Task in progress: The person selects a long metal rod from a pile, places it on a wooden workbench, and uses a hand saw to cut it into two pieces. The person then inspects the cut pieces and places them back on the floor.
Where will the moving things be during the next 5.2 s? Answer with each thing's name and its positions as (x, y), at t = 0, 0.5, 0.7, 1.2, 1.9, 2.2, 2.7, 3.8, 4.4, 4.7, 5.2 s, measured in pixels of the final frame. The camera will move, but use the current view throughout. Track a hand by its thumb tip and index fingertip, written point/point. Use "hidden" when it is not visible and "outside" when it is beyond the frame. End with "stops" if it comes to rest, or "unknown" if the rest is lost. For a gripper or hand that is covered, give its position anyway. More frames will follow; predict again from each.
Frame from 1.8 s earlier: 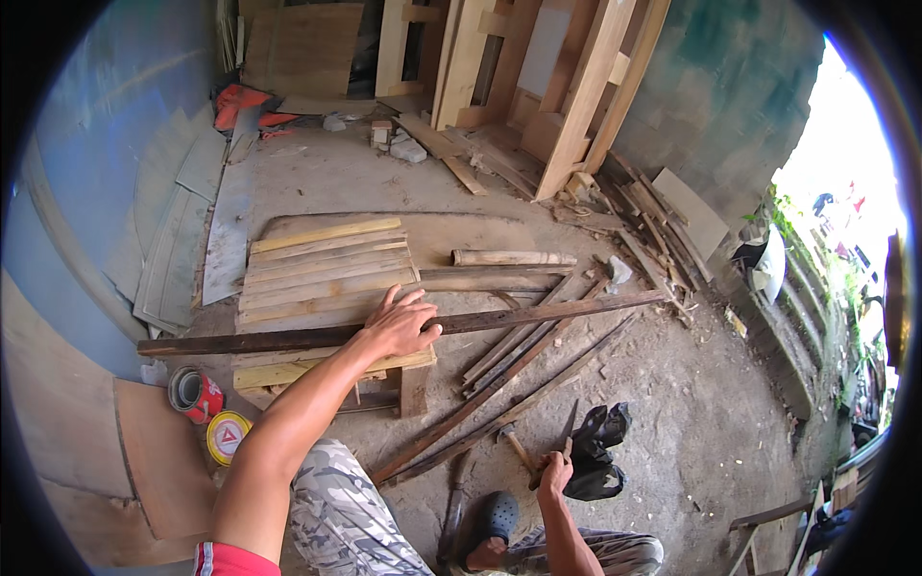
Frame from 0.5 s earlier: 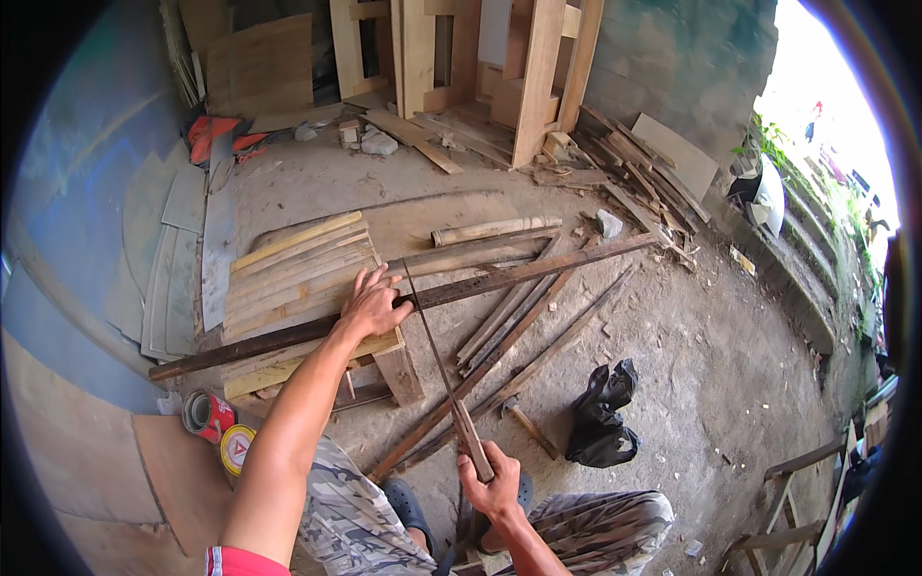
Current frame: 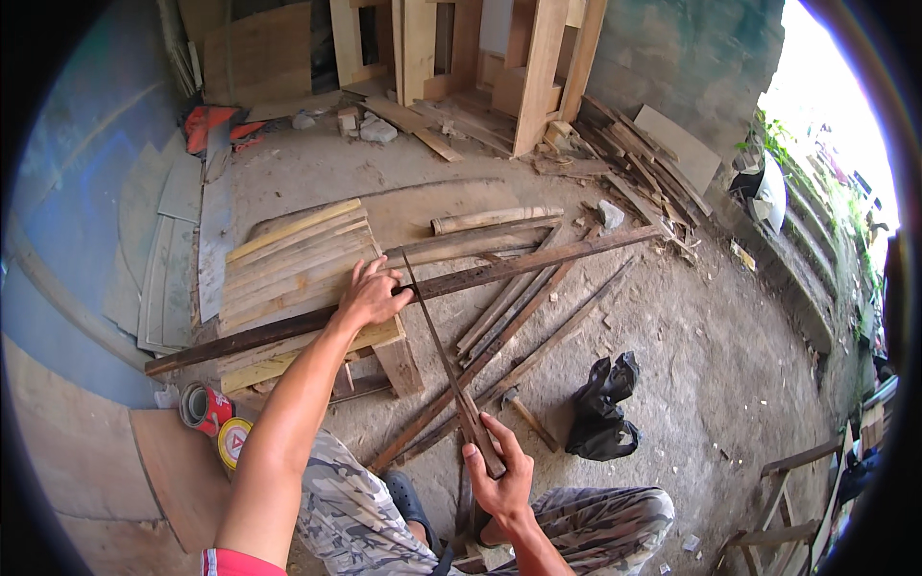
hand saw with wooden handle: (454, 386) (451, 377) (445, 368) (427, 335) (435, 346) (439, 350) (448, 377) (448, 373) (451, 380) (437, 357) (424, 323)
right hand: (465, 449)/(485, 414) (460, 447)/(477, 413) (459, 436)/(475, 402) (438, 399)/(454, 366) (447, 408)/(463, 376) (454, 415)/(469, 382) (468, 444)/(483, 408) (469, 437)/(481, 401) (467, 452)/(480, 415) (452, 428)/(468, 392) (443, 385)/(456, 352)

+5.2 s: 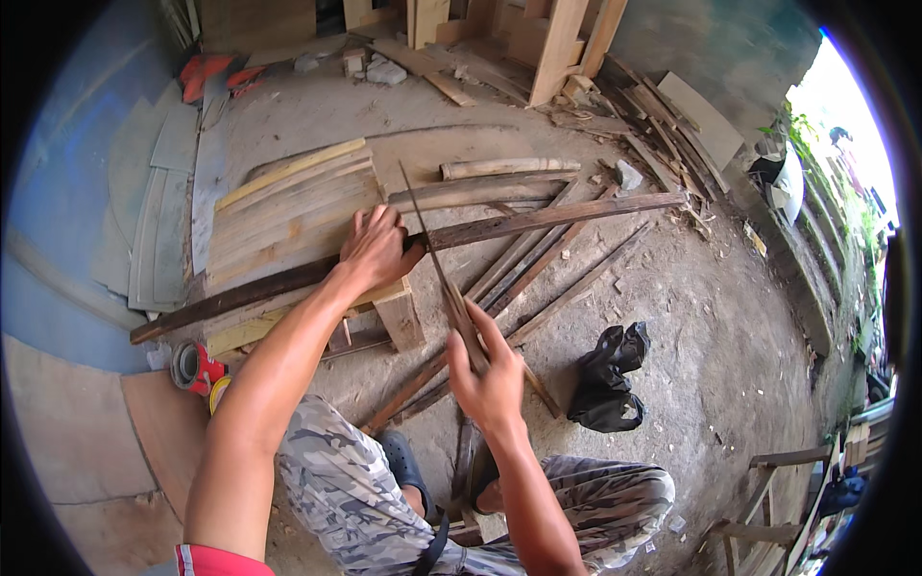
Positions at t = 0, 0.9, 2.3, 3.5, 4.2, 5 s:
hand saw with wooden handle: (441, 278) (450, 287) (464, 349) (467, 367) (456, 322) (461, 328)
right hand: (458, 350)/(475, 313) (463, 354)/(478, 315) (476, 430)/(494, 390) (484, 453)/(501, 412) (473, 395)/(489, 360) (476, 415)/(496, 368)

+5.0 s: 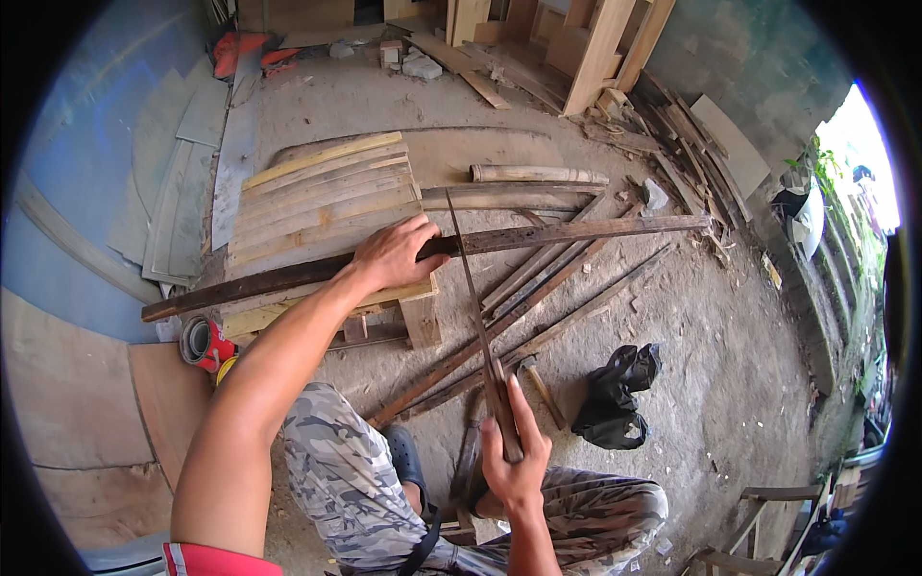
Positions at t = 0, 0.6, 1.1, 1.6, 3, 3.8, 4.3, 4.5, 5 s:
hand saw with wooden handle: (483, 333) (478, 308) (466, 267) (461, 258) (494, 368) (492, 331) (488, 362) (489, 329) (495, 369)
right hand: (489, 420)/(514, 375) (492, 380)/(509, 333) (475, 318)/(492, 280) (471, 316)/(488, 274) (508, 471)/(529, 429) (499, 399)/(520, 345) (493, 465)/(519, 420) (503, 423)/(522, 373) (511, 476)/(531, 435)

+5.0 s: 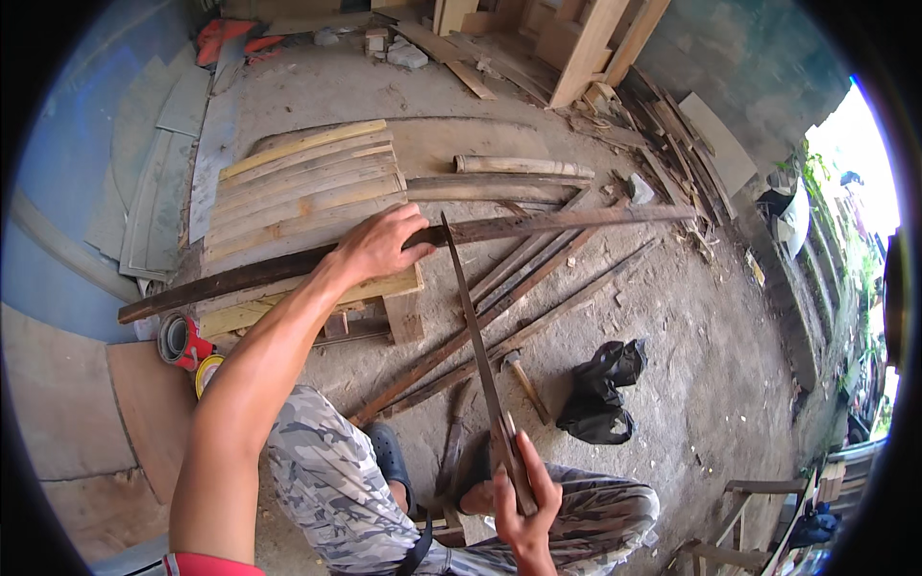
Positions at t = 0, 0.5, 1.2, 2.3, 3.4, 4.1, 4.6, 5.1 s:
hand saw with wooden handle: (484, 369) (481, 367) (481, 361) (482, 373) (476, 367) (482, 377) (479, 376) (474, 347)
right hand: (503, 478)/(522, 436) (492, 473)/(517, 426) (494, 467)/(518, 421) (491, 477)/(516, 436) (487, 462)/(511, 415) (492, 485)/(517, 438) (491, 478)/(512, 437) (484, 432)/(506, 389)

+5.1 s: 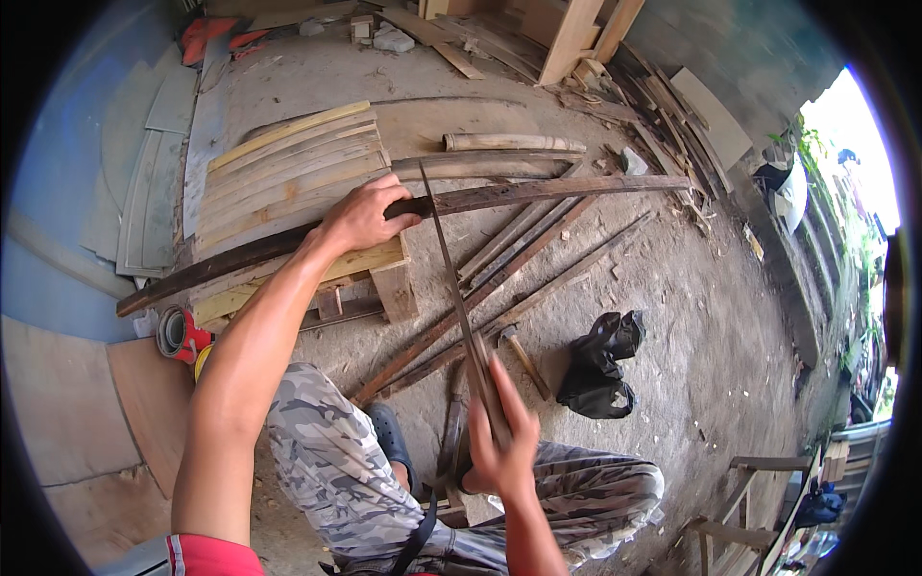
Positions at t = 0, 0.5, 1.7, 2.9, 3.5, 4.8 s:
hand saw with wooden handle: (462, 317) (439, 224) (488, 274) (473, 324) (464, 293) (435, 217)
left hand: (420, 222)/(405, 202) (417, 219)/(410, 198) (415, 231)/(426, 189) (418, 223)/(401, 202) stops
right hand: (477, 404)/(496, 358) (449, 275)/(468, 235) (493, 354)/(521, 311) (490, 423)/(514, 373) (485, 373)/(502, 322) (436, 272)/(456, 238)

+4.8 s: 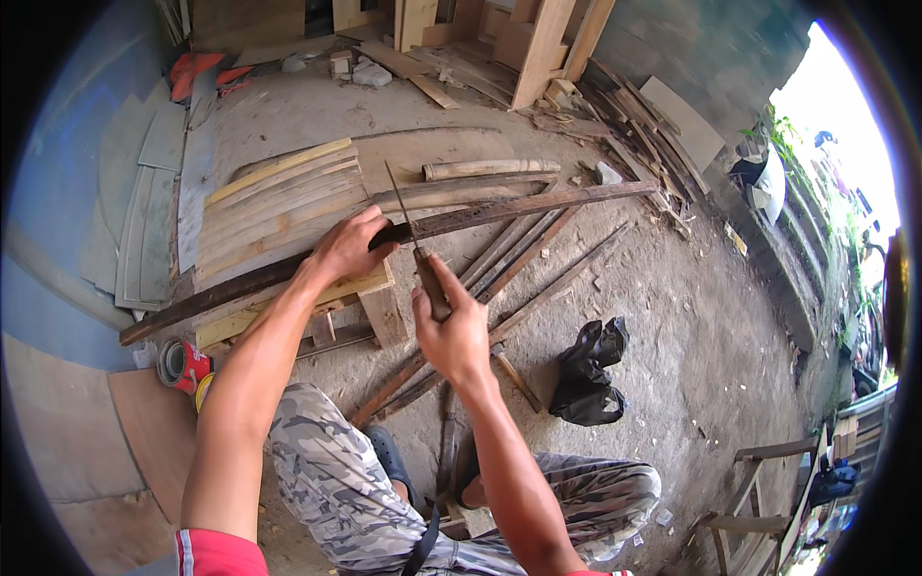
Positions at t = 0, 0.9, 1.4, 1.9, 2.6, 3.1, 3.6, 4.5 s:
hand saw with wooden handle: (416, 246) (464, 355) (464, 362) (426, 262) (420, 246) (435, 288) (458, 350) (449, 311)
left hand: (396, 248)/(386, 231) (372, 227)/(347, 234) (395, 252)/(369, 239) (392, 249)/(368, 230) (393, 252)/(372, 235) (393, 260)/(368, 244) (395, 258)/(373, 239) (393, 248)/(368, 233)
right hand: (421, 295)/(437, 264) (485, 435)/(501, 385) (479, 443)/(498, 397) (439, 313)/(452, 274) (432, 284)/(445, 252) (453, 343)/(465, 305) (480, 440)/(495, 393) (461, 376)/(475, 330)

